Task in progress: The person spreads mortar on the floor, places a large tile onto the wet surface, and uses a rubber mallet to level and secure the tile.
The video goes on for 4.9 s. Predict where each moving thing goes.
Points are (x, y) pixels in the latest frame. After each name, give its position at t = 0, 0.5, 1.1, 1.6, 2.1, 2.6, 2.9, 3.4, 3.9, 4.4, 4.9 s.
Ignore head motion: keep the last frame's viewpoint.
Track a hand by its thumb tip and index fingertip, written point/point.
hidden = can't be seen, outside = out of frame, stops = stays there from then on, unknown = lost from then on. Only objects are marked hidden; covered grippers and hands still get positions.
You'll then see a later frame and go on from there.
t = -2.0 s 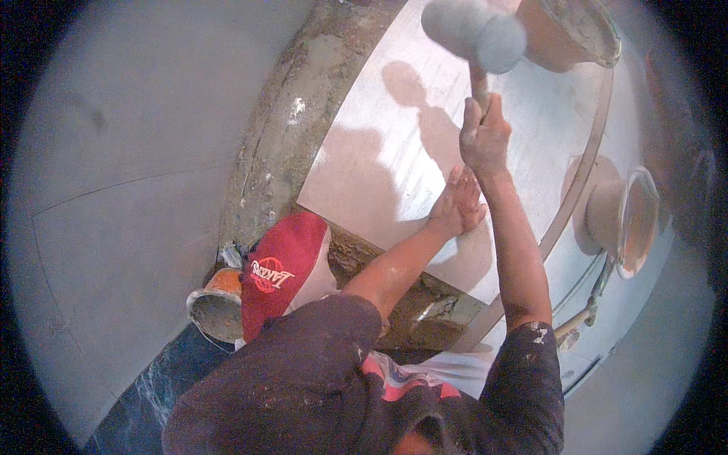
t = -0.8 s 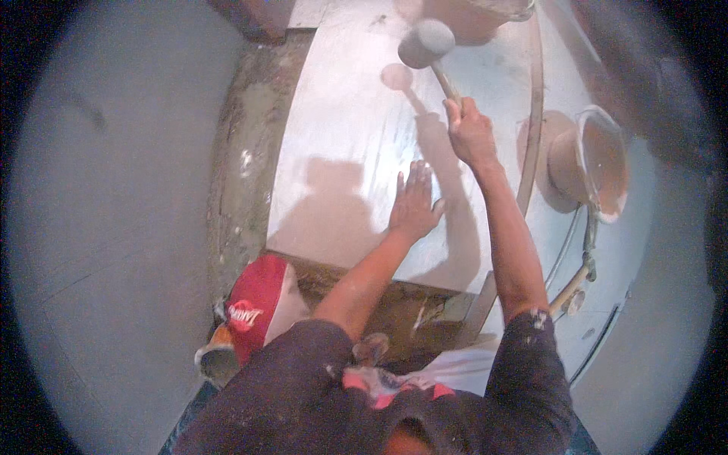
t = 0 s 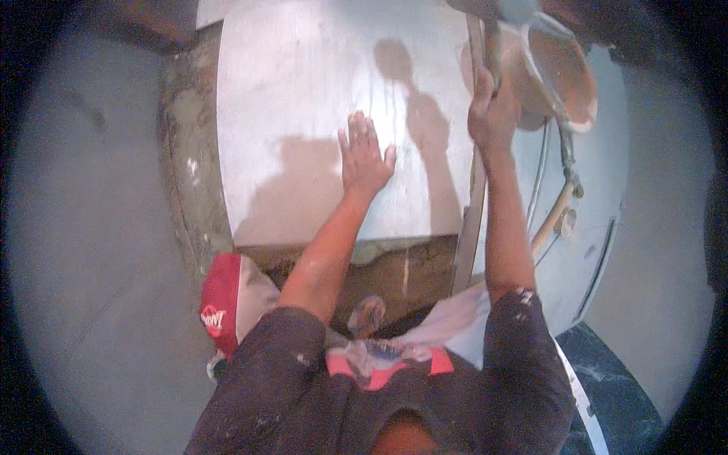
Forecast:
rubber mallet with wooden handle: (493, 25) (497, 90) (510, 110) (534, 60) outside (664, 89) (699, 164) (683, 203) (672, 228) (533, 86) (507, 26)
orange water bucket with rope handle: (546, 74) (546, 74) (546, 74) (546, 74) (564, 78) (562, 78) (599, 113) (618, 191) (610, 204) stops
right hand: (481, 70)/(490, 71) (490, 133)/(494, 142) (502, 144)/(507, 156) (515, 112)/(529, 119) (532, 41)/(537, 41) (647, 87)/(644, 84) (685, 151)/(681, 148) (667, 201)/(668, 200) (645, 224)/(652, 220) (537, 143)/(528, 142) (499, 60)/(488, 68)

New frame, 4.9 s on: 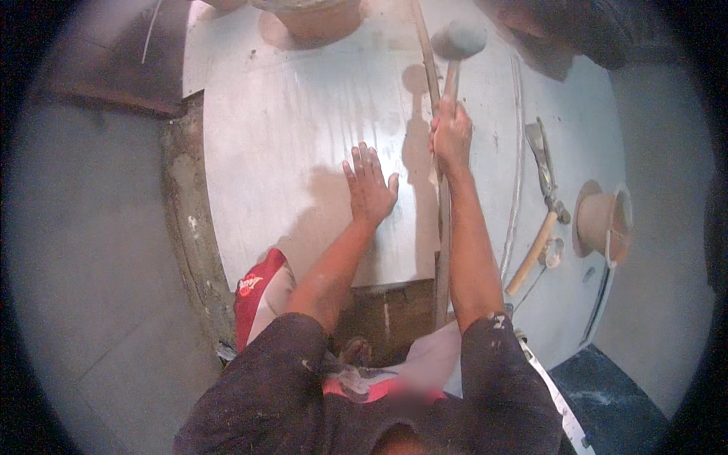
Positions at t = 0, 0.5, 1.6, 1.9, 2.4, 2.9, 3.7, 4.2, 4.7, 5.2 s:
rubber mallet with wooden handle: (455, 60) (445, 20) (426, 19) (420, 61) (513, 188) (516, 218) stops
right hand: (445, 102)/(439, 110) (436, 75)/(428, 86) (429, 79)/(427, 83) (427, 106)/(428, 116) (509, 219)/(511, 225) (514, 233)/(528, 232) (446, 251)/(442, 251) (445, 257)/(442, 256) (442, 256)/(438, 254) (444, 261)/(443, 260)

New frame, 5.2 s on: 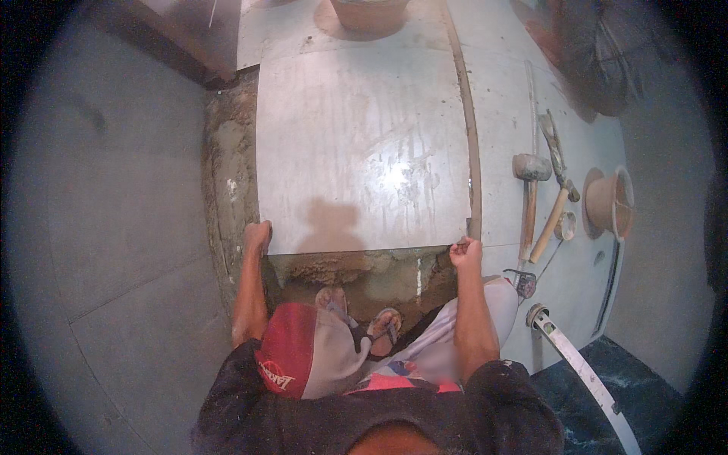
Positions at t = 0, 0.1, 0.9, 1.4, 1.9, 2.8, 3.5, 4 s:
large white floor tile: (362, 148) (359, 148) (364, 149) (355, 145) (361, 150) (359, 148) (349, 147) (374, 131)
left hand: (265, 226)/(260, 232) (262, 228)/(256, 234) (266, 229)/(265, 234) (261, 234)/(261, 234) (260, 232)/(261, 238) (260, 227)/(259, 232) (229, 224)/(225, 230) (211, 221)/(190, 183)
right hand: (466, 237)/(465, 236) (462, 237)/(462, 236) (465, 237)/(463, 239) (461, 239)/(461, 237) (461, 241)/(461, 241) (458, 235)/(459, 236) (480, 237)/(481, 238) (552, 189)/(549, 187)

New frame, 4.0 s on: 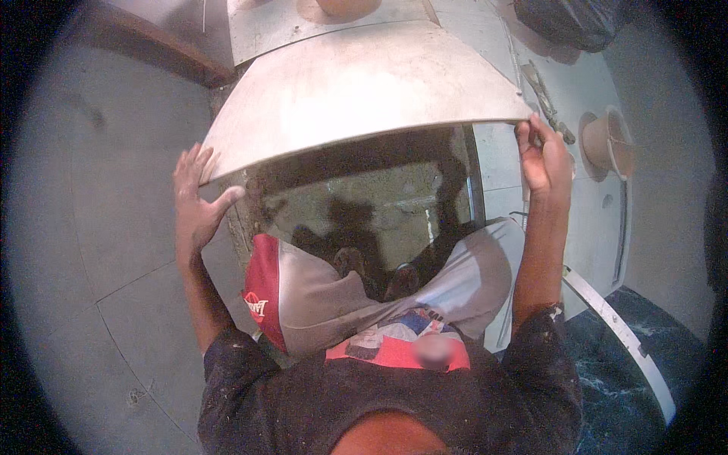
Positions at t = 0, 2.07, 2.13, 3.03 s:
large white floor tile: (366, 89) (279, 100) (290, 99) (304, 59)
left hand: (231, 178)/(211, 149) (199, 85)/(198, 69) (200, 80)/(201, 64) (188, 78)/(189, 65)
right hand: (536, 118)/(535, 118) (286, 348)/(276, 340) (283, 345)/(274, 338) (410, 157)/(416, 145)

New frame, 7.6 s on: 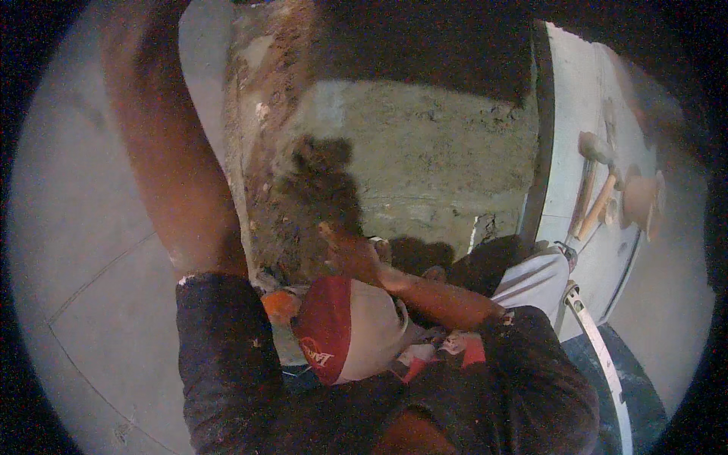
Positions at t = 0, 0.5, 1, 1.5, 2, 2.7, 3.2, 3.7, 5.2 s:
trowel with yellow wooden handle: (323, 225) (498, 119) (363, 174) (530, 75) (378, 62) (336, 58) (305, 57) (379, 90) (350, 202)
right hand: (336, 252)/(323, 236) (483, 135)/(500, 129) (367, 198)/(380, 171) (506, 87)/(515, 85) (378, 77)/(389, 81) (397, 50)/(408, 58) (304, 78)/(317, 83) (377, 111)/(395, 95) (368, 224)/(355, 197)

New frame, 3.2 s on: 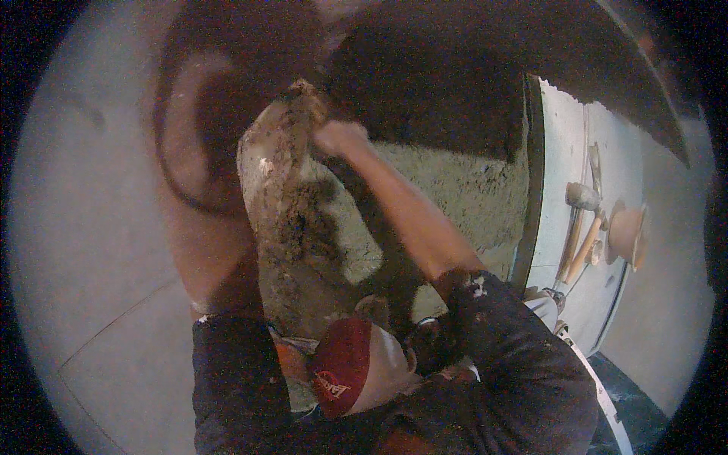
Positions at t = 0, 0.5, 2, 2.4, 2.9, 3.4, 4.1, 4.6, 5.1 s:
large white floor tile: (478, 23) (478, 35) (511, 54) (537, 45) (500, 125) (466, 144) (432, 139) (426, 139) (424, 138)
trowel with yellow wooden handle: (315, 114) (384, 151) (352, 260) (361, 293) (385, 316) stops
left hand: outside outside outside outside (376, 171)/(382, 146) (347, 248)/(357, 238) (340, 251)/(303, 208) (319, 222)/(287, 201) (311, 215)/(288, 200)
right hand: (313, 136)/(324, 140) (381, 172)/(399, 157) (369, 281)/(357, 256) (373, 308)/(358, 287) (411, 295)/(404, 277) (555, 252)/(547, 242) (480, 255)/(478, 251) (469, 253)/(466, 252) (468, 252)/(465, 253)

